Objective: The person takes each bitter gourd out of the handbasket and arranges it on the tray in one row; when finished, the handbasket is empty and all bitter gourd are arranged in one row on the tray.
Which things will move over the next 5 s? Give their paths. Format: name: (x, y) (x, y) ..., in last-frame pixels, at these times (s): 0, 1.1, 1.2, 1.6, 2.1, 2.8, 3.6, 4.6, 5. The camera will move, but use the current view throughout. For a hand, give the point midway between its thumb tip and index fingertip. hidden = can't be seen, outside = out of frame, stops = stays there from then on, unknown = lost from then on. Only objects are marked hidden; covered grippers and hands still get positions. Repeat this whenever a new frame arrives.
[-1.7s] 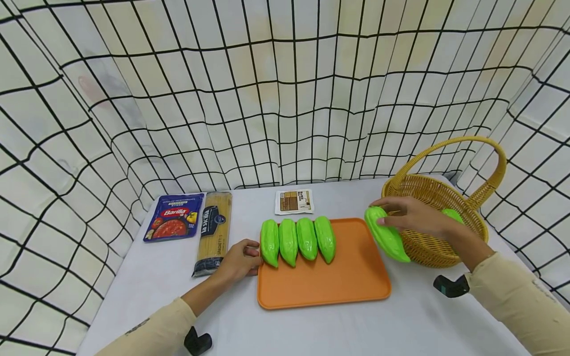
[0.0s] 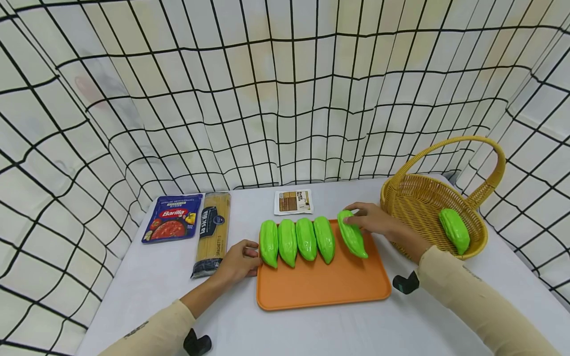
right hand: (331, 215) (325, 219) (325, 219) (324, 219) (324, 219) (328, 216) (362, 215) (408, 197) (415, 197)

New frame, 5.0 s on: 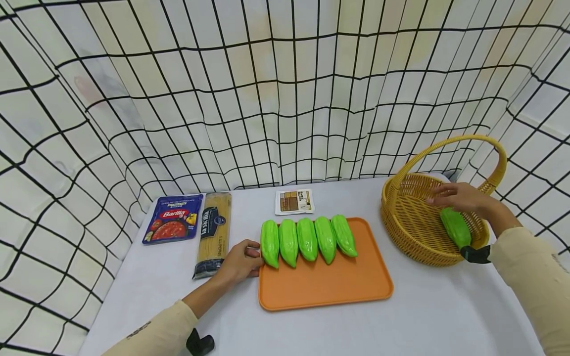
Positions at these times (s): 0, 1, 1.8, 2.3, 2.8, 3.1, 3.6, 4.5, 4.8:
green bitter gourd: (456, 228) (444, 225) (445, 226) (446, 226) (444, 222) (442, 220) stops
right hand: (416, 196) (406, 198) (418, 214) (418, 214) (416, 206) (414, 203) stops

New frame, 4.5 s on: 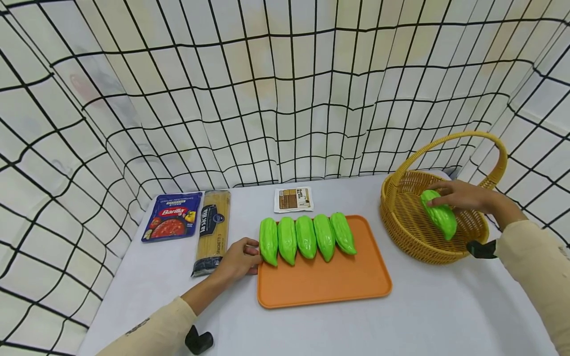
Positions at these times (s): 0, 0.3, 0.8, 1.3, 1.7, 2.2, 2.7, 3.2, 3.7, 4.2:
green bitter gourd: (440, 215) (440, 216) (442, 222) (438, 222) (434, 226) (424, 231) (407, 234) (388, 233) (370, 231) (362, 230)
right hand: (413, 197) (413, 197) (414, 203) (411, 202) (408, 205) (398, 210) (382, 214) (366, 213) (352, 212) (346, 211)

